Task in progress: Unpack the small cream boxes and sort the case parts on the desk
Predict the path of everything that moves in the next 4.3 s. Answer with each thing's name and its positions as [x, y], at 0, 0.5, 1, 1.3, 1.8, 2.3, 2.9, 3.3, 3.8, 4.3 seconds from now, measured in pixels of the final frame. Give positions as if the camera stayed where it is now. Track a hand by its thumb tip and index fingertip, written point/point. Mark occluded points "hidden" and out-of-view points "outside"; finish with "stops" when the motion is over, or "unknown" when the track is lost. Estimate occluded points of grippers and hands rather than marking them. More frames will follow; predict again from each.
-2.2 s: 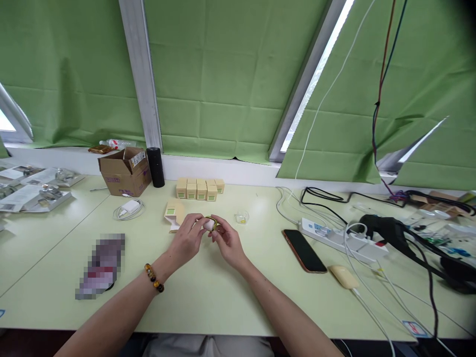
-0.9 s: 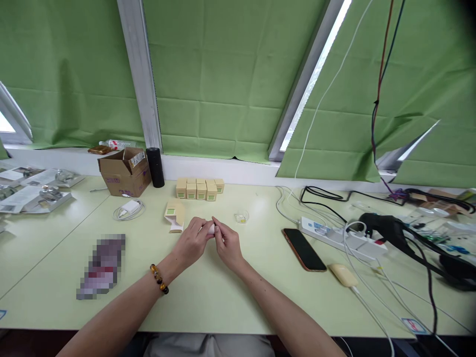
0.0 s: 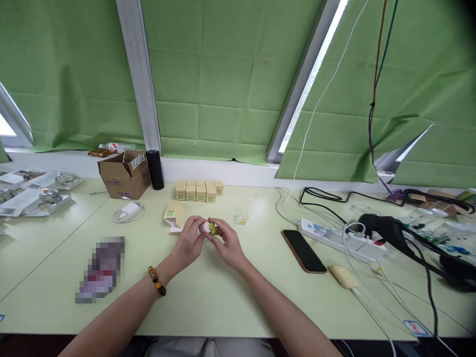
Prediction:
green case shell: [213, 228] [212, 226] [221, 221] [216, 226] [215, 225] [216, 226] [244, 212] [242, 213] [241, 213] [217, 224]
pale pink case insert: [205, 227] [204, 225] [187, 213] [186, 211] [188, 212] [194, 220] [218, 213] [224, 215] [225, 219] hidden
left hand: [204, 231]/[208, 223] [205, 227]/[207, 222] [182, 210]/[188, 211] [180, 209]/[192, 211] [186, 212]/[189, 209] [198, 224]/[196, 214] [219, 217]/[220, 213] [226, 220]/[226, 216] [226, 222]/[225, 211] [210, 231]/[211, 216]
right hand: [209, 235]/[208, 220] [210, 231]/[209, 220] [224, 221]/[224, 215] [218, 225]/[218, 221] [217, 232]/[221, 220] [217, 233]/[221, 221] [247, 216]/[250, 209] [246, 216]/[249, 210] [243, 217]/[246, 210] [218, 231]/[222, 218]

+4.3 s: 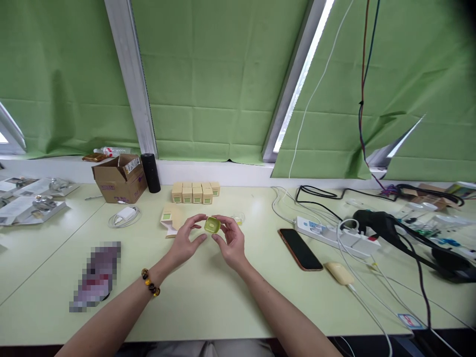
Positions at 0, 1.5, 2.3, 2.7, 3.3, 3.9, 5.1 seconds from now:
green case shell: [212, 225] [209, 230] [207, 233] [207, 234] [206, 231] [204, 235] [207, 236]
left hand: [206, 233]/[206, 217] [202, 233]/[203, 229] [201, 233]/[202, 235] [202, 235]/[202, 219] [204, 238]/[204, 222] [205, 239]/[207, 226] [204, 239]/[209, 228]
right hand: [214, 233]/[217, 219] [210, 232]/[209, 224] [203, 242]/[205, 227] [207, 242]/[203, 226] [209, 239]/[209, 223] [214, 235]/[206, 232] [215, 235]/[207, 236]

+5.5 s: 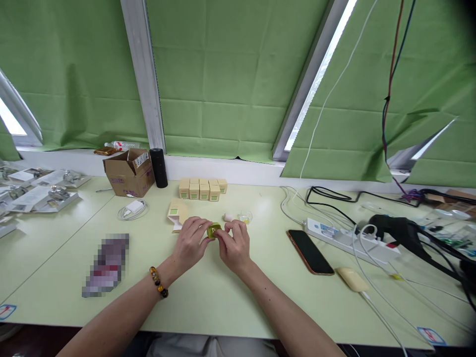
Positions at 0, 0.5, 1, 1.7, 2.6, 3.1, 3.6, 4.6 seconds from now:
green case shell: [213, 230] [210, 229] [201, 218] [195, 212] [197, 207] [199, 212] [200, 215] hidden
tiny yellow-green clip: hidden [214, 230] [224, 217] hidden [215, 218] stops
left hand: [211, 235]/[215, 223] [208, 232]/[211, 220] [201, 224]/[199, 212] [190, 211]/[194, 217] [195, 213]/[195, 217] [196, 217]/[194, 227] [199, 218]/[195, 227] [211, 198]/[217, 187]
right hand: [222, 232]/[215, 233] [221, 234]/[216, 235] [231, 221]/[226, 222] [220, 218]/[216, 219] [212, 244]/[208, 246] stops

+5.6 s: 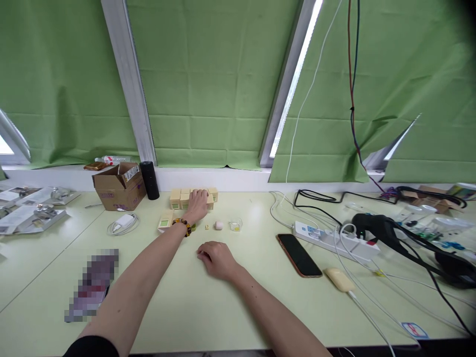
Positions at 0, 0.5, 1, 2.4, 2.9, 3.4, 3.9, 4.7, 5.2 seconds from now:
small cream box with green label: [208, 201] [200, 236] [201, 240] [196, 236] [196, 237] [198, 239] stops
left hand: [208, 204]/[209, 197] [197, 222]/[189, 222] [190, 233]/[198, 233] [184, 244]/[195, 235] [185, 243]/[196, 237] [187, 246]/[199, 236] [191, 250]/[201, 236] [192, 250]/[198, 234] [194, 250]/[200, 232]
right hand: [203, 255]/[199, 256] [201, 251]/[212, 226] [203, 251]/[207, 227] [207, 244]/[210, 225] [208, 247]/[209, 227] [207, 247]/[210, 224] [205, 247]/[208, 224] [216, 233]/[215, 224] [222, 232]/[217, 225]

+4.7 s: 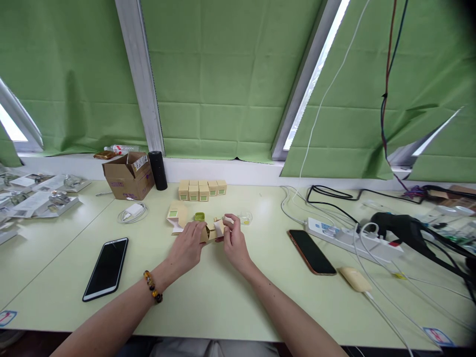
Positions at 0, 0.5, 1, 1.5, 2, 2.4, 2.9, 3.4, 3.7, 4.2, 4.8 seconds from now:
small cream box with green label: [207, 233] [209, 232] [208, 231] [207, 231] [204, 237] [199, 226] [195, 215] [199, 215] [204, 224] [215, 224] [213, 224]
green case with clear lid: hidden hidden [208, 231] [208, 231] [214, 227] [219, 225] [215, 240] [214, 240] [215, 244] stops
left hand: [200, 241]/[207, 226] [203, 241]/[210, 224] [202, 240]/[209, 218] [198, 237]/[206, 217] [193, 240]/[217, 226] [188, 232]/[206, 216] [193, 222]/[184, 204] [189, 217]/[196, 213] [192, 220]/[201, 214] [198, 225]/[202, 216] [206, 236]/[203, 218]
right hand: [226, 226]/[225, 217] [232, 225]/[227, 218] [226, 236]/[214, 225] [220, 233]/[213, 229] [215, 235]/[214, 237] [227, 222]/[229, 226] [219, 232]/[219, 235] [217, 233]/[216, 231] [218, 228]/[216, 222] [220, 226]/[217, 219] [216, 227]/[219, 219]

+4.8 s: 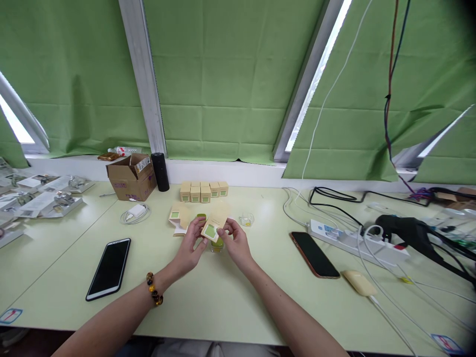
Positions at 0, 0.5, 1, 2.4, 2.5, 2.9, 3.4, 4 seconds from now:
left hand: [207, 238]/[205, 219] [206, 237]/[204, 219] [206, 237]/[203, 219] [213, 246]/[206, 223] [214, 247]/[206, 223] [207, 236]/[209, 232] [209, 237]/[210, 240] [205, 230]/[201, 238]

